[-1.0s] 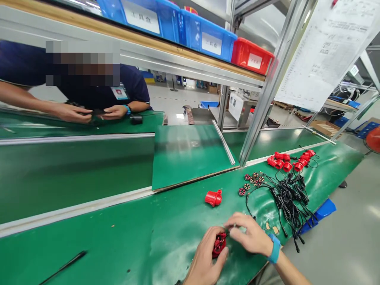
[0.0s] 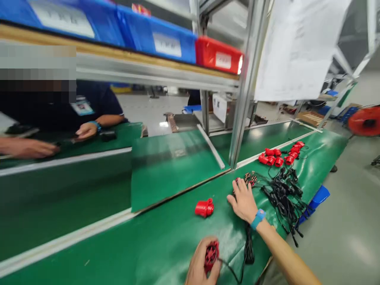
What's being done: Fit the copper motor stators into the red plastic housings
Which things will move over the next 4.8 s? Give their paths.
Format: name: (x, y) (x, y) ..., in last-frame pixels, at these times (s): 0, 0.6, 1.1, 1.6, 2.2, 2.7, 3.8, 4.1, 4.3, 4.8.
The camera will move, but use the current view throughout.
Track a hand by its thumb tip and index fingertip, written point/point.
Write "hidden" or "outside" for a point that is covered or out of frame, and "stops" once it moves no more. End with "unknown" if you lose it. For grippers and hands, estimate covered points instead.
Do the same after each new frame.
red plastic housing with stator and black cable: hidden (216, 258) (214, 257) (211, 261) (208, 260) (215, 262) (219, 264) (217, 265) (213, 264) (297, 136)
right hand: (227, 200)/(232, 187) (230, 255)/(224, 262) (223, 248)/(216, 253) (222, 255)/(214, 253) (219, 249)/(223, 256) (225, 256)/(218, 261) (230, 273)/(222, 270) (227, 283)/(218, 274) outside/(217, 275) (293, 142)/(298, 139)

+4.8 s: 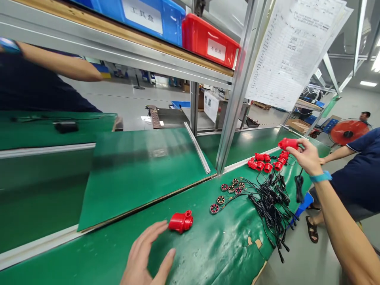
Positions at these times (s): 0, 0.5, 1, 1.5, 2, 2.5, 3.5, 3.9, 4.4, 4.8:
red plastic housing with stator and black cable: (289, 144) (244, 163) stops
red plastic housing: (180, 222) (182, 224) (187, 225) (192, 228) (213, 247) (222, 252) (222, 252) (222, 254) (223, 263) (222, 265)
copper motor stator with black cable: hidden hidden (255, 157) (243, 188) (220, 246) (224, 250) (223, 252) (227, 253) (226, 260) (224, 262)
left hand: (174, 242)/(170, 220) (184, 229)/(183, 215) (188, 225)/(184, 218) (198, 229)/(192, 217) (216, 260)/(222, 237) (225, 262)/(230, 243) (225, 261)/(225, 242) (225, 263)/(229, 244) (228, 272)/(232, 251) (227, 274)/(231, 255)
right hand: (285, 150)/(290, 147) (243, 167)/(243, 165) (256, 148)/(255, 152) unknown

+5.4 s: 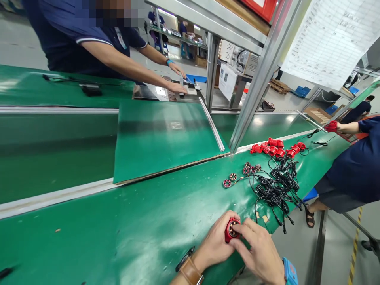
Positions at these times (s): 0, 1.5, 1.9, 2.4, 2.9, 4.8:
red plastic housing: (232, 230) (224, 217) (225, 218) (226, 221) (228, 220) (248, 194)
copper motor stator with black cable: (234, 229) (223, 216) (225, 218) hidden hidden hidden
left hand: (231, 243)/(239, 225) (223, 225)/(231, 207) (225, 228)/(233, 215) (229, 217)/(232, 220) (229, 215)/(233, 221) (229, 223)/(223, 201)
right hand: (233, 240)/(229, 233) (237, 222)/(228, 227) (230, 220)/(229, 223) (234, 215)/(230, 216) (234, 215)/(235, 222) (248, 198)/(247, 187)

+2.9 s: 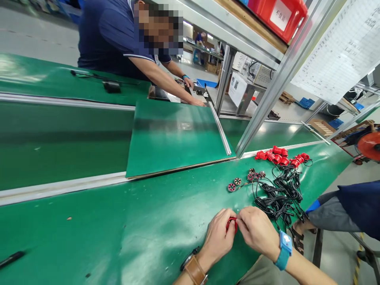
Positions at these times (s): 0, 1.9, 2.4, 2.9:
red plastic housing: (232, 224) (255, 199) (268, 159) (258, 164)
left hand: (233, 219)/(237, 225) (233, 226)/(228, 204) unknown
right hand: (238, 219)/(239, 227) (255, 203)/(254, 192) (267, 160)/(270, 158) (259, 169)/(261, 167)

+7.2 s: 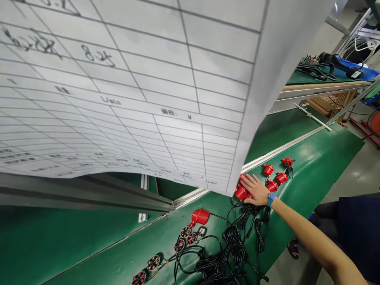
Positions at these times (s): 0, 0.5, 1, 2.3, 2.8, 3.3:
right hand: (245, 202)/(242, 181) (236, 195)/(235, 185) (201, 212)/(208, 185) outside/(138, 279) unknown

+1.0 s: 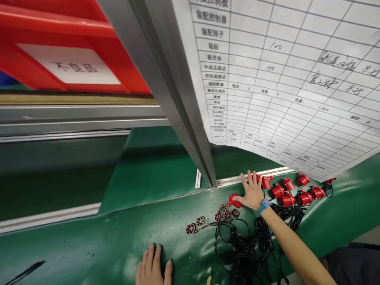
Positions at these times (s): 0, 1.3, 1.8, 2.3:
right hand: (236, 195)/(244, 174) (192, 239)/(190, 225) unknown

